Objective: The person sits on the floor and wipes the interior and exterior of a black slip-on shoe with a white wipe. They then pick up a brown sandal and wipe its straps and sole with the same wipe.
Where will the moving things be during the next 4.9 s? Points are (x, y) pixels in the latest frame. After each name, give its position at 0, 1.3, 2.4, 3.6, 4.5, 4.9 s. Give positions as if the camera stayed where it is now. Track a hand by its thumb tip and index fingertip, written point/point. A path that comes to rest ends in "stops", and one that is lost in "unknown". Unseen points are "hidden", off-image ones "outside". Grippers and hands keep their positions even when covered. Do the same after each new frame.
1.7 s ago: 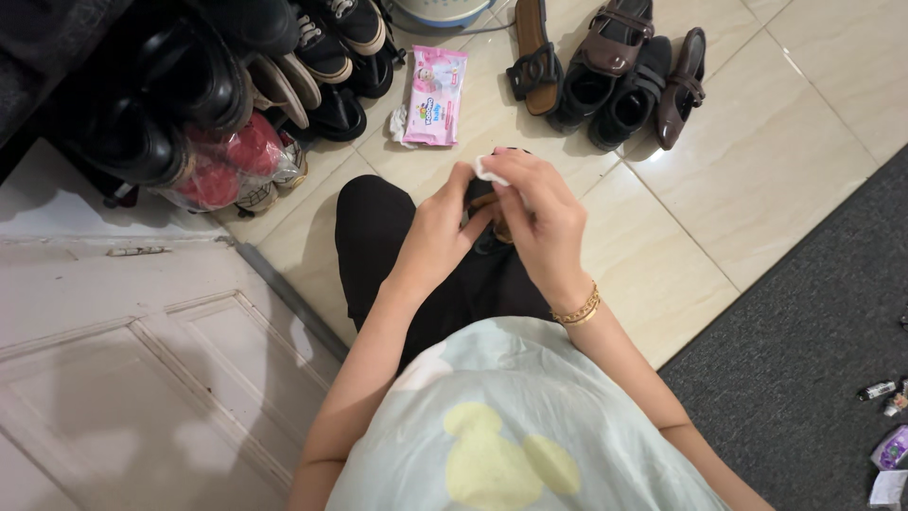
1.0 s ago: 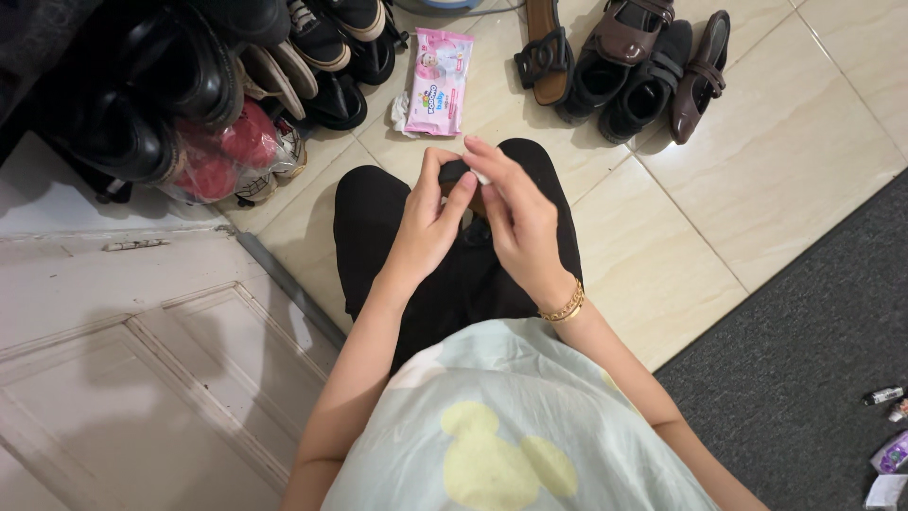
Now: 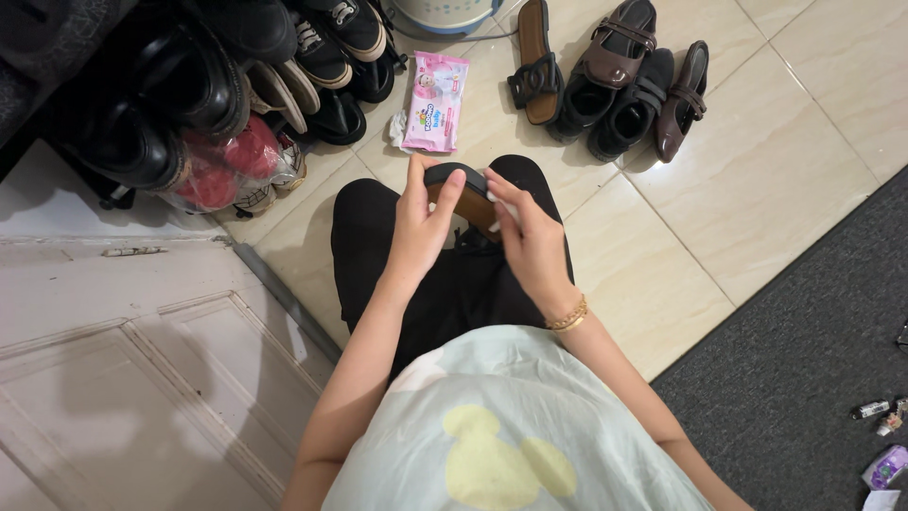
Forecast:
tan slide sandal with black ring straps: (470, 203) (478, 205) (467, 223) (473, 197) (480, 220) (476, 210)
crumpled white wipe: (497, 206) (515, 199) (503, 207) (576, 155) (505, 185) (492, 198)
left hand: (459, 175)/(445, 172) (461, 171)/(446, 172) (450, 226)/(439, 200) (433, 230)/(424, 206) (501, 243)/(486, 179) (484, 219)/(475, 203)
right hand: (500, 205)/(497, 185) (512, 206)/(512, 189) (497, 206)/(502, 201) (558, 144)/(569, 149) (495, 175)/(508, 168) (475, 191)/(489, 180)

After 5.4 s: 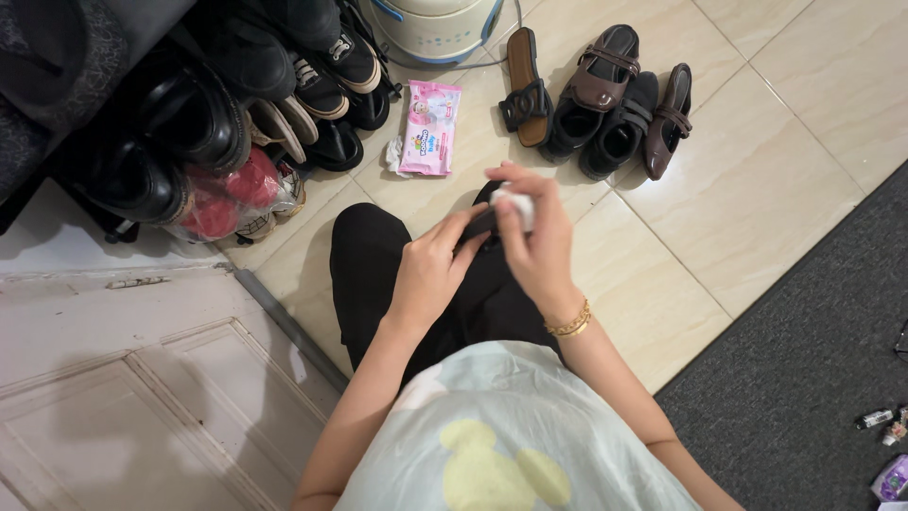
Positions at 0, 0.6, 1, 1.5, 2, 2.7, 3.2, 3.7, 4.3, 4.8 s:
crumpled white wipe: (516, 207) (515, 206) (535, 192) (506, 217) (508, 217) (528, 228) (517, 230) (492, 227) (503, 229) (508, 229)
left hand: (484, 235)/(480, 207) (474, 231)/(471, 203) (462, 224)/(453, 201) (470, 223)/(470, 201) (463, 232)/(463, 211) (440, 228)/(445, 214) (432, 229)/(437, 214) (441, 218)/(424, 215) (431, 220)/(417, 217) (424, 216)/(413, 213)
right hand: (509, 194)/(516, 187) (510, 195)/(511, 189) (528, 181)/(525, 179) (495, 210)/(504, 199) (494, 211)/(500, 207) (510, 221)/(520, 223) (500, 225)/(513, 229) (476, 224)/(489, 222) (491, 223)/(502, 223) (499, 226)/(508, 225)

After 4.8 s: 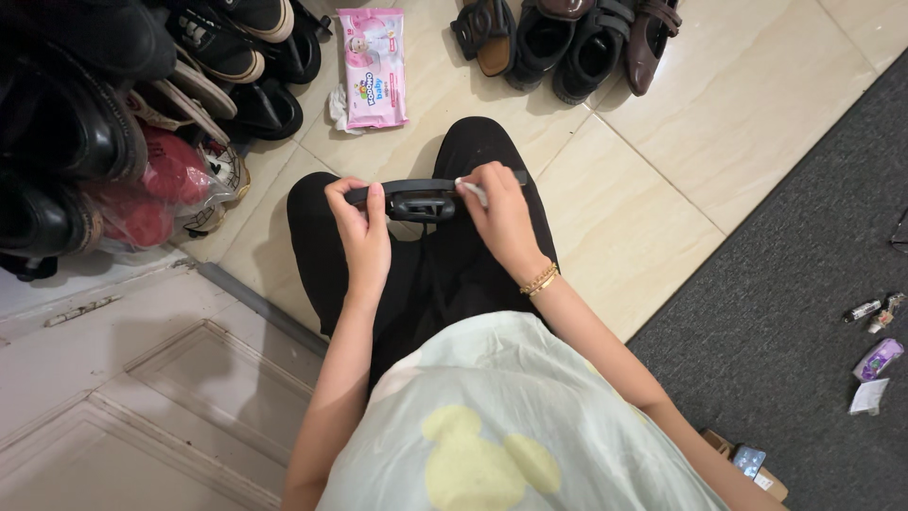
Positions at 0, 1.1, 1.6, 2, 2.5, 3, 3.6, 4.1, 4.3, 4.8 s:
tan slide sandal with black ring straps: (430, 194) (437, 201) (435, 200) (442, 191) (432, 206) (414, 211) (333, 158) (151, 42) outside outside
crumpled white wipe: (474, 190) (524, 163) (457, 183) (497, 151) (480, 155) (468, 156) (403, 173) (352, 188) (255, 162) outside
left hand: (377, 187)/(364, 184) (360, 205)/(361, 204) (450, 212)/(440, 171) (445, 206)/(426, 181) (441, 216)/(422, 188) (423, 208)/(399, 183) (223, 147)/(259, 106) (259, 184)/(242, 136) (144, 164)/(118, 103) outside
right hand: (464, 187)/(474, 185) (513, 151)/(510, 152) (442, 175)/(451, 162) (476, 138)/(460, 135) (460, 141)/(441, 143) (448, 145)/(432, 130) (441, 209)/(427, 187) (321, 151)/(303, 115) (207, 121)/(191, 86) outside

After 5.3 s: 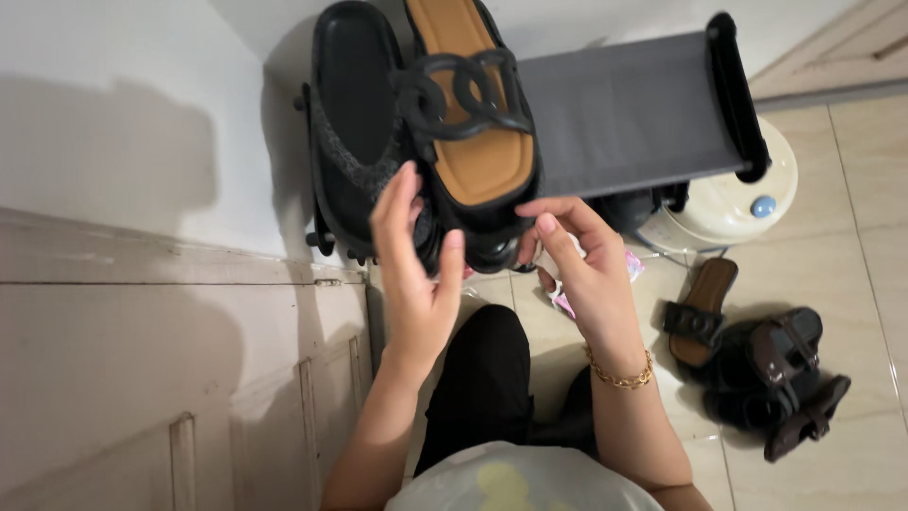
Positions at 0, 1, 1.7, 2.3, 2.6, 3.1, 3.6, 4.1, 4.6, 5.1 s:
tan slide sandal with black ring straps: (701, 314) (701, 314) (708, 318) (726, 316) (704, 345) (725, 402) (689, 373) (728, 388) (718, 373) (707, 373)
crumpled white wipe: (550, 260) (679, 373) (691, 376) (719, 433) (786, 472) (765, 483) (786, 481) (758, 470) (742, 451) (741, 455)
left hand: (454, 231)/(408, 177) (670, 338)/(675, 344) (665, 348)/(668, 352) (702, 366)/(697, 343) (668, 395)/(668, 362) (677, 444)/(701, 432) (692, 455)/(685, 407) (708, 471)/(699, 420) (696, 457)/(686, 401) (687, 444)/(685, 398)
right hand: (543, 220)/(524, 217) (688, 361)/(679, 354) (704, 361)/(690, 367) (731, 410)/(714, 411) (796, 466)/(808, 456) (745, 461)/(753, 458) (775, 487)/(815, 483) (755, 459)/(780, 461) (752, 462)/(775, 448) (748, 462)/(774, 455)

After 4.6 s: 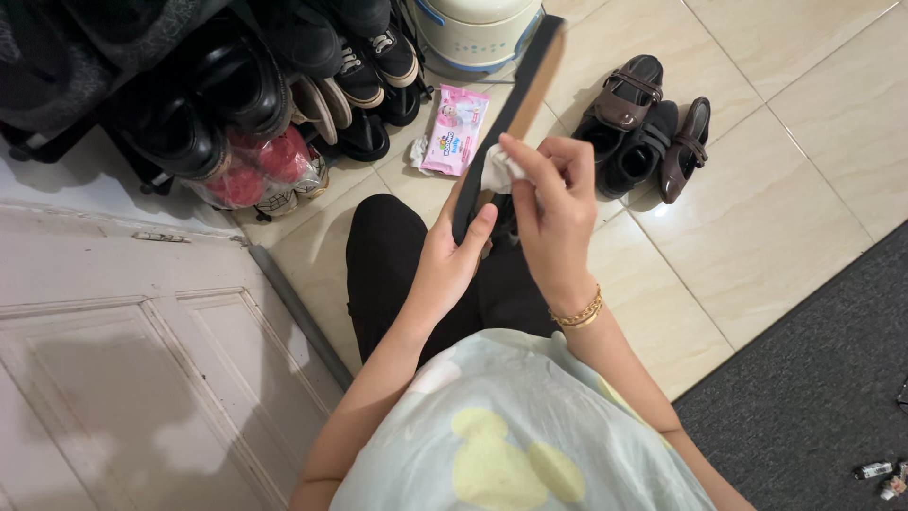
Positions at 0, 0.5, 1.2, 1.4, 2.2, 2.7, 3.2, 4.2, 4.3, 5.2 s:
tan slide sandal with black ring straps: (508, 131) (492, 133) (466, 153) (476, 150) (515, 152) (510, 142) (474, 142) (498, 155) (487, 146) (462, 142)
crumpled white wipe: (501, 170) (501, 174) (526, 195) (465, 194) (502, 197) (510, 191) (503, 214) (484, 164) (478, 185) (531, 182)
left hand: (489, 211)/(476, 169) (466, 200)/(465, 163) (439, 190)/(465, 172) (452, 195)/(464, 173) (497, 222)/(489, 176) (480, 214)/(475, 172) (432, 189)/(429, 160) (456, 198)/(463, 180) (446, 193)/(452, 173) (432, 183)/(431, 157)
right hand: (525, 179)/(514, 141) (517, 180)/(519, 150) (527, 206)/(532, 188) (479, 214)/(490, 186) (511, 189)/(522, 183) (521, 198)/(514, 163) (510, 226)/(516, 212) (484, 202)/(478, 174) (479, 223)/(472, 199) (532, 184)/(538, 161)

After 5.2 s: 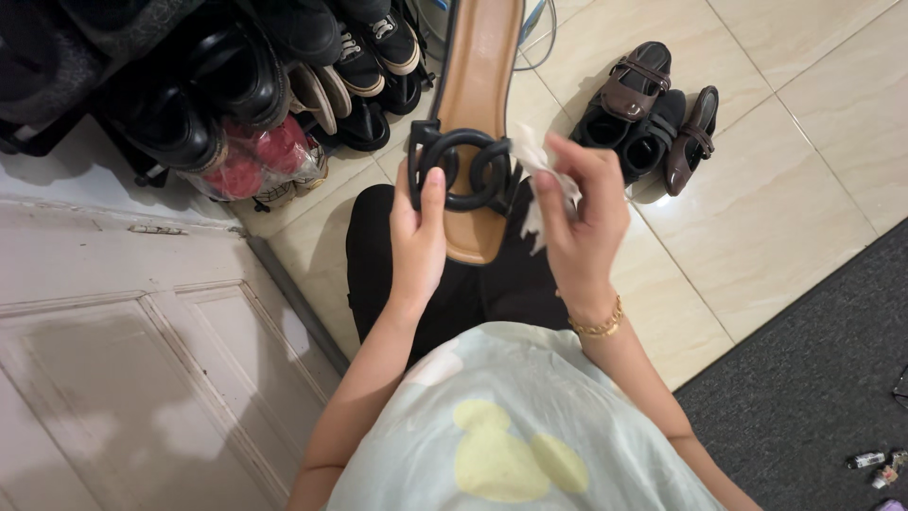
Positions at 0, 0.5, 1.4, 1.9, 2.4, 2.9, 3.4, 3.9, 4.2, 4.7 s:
tan slide sandal with black ring straps: (470, 131) (457, 127) (473, 137) (463, 137) (458, 128) (486, 178) (502, 185) (501, 187) (512, 198) (506, 207)
crumpled white wipe: (539, 173) (468, 223) (524, 146) (546, 158) (530, 211) (503, 146) (539, 210) (527, 165) (568, 157) (574, 152)
left hand: (438, 172)/(437, 146) (425, 174)/(425, 150) (440, 181)/(443, 168) (426, 173)/(437, 163) (433, 178)/(426, 156) (450, 211)/(447, 192) (454, 217)/(458, 191) (461, 217)/(464, 195) (474, 226)/(472, 209) (476, 215)/(468, 205)
right hand: (540, 175)/(548, 151) (496, 235)/(486, 213) (523, 178)/(524, 144) (548, 173)/(550, 146) (531, 221)/(540, 209) (516, 211)/(506, 159) (544, 203)/(535, 193) (521, 178)/(533, 162) (550, 161)/(562, 136) (564, 158)/(574, 143)

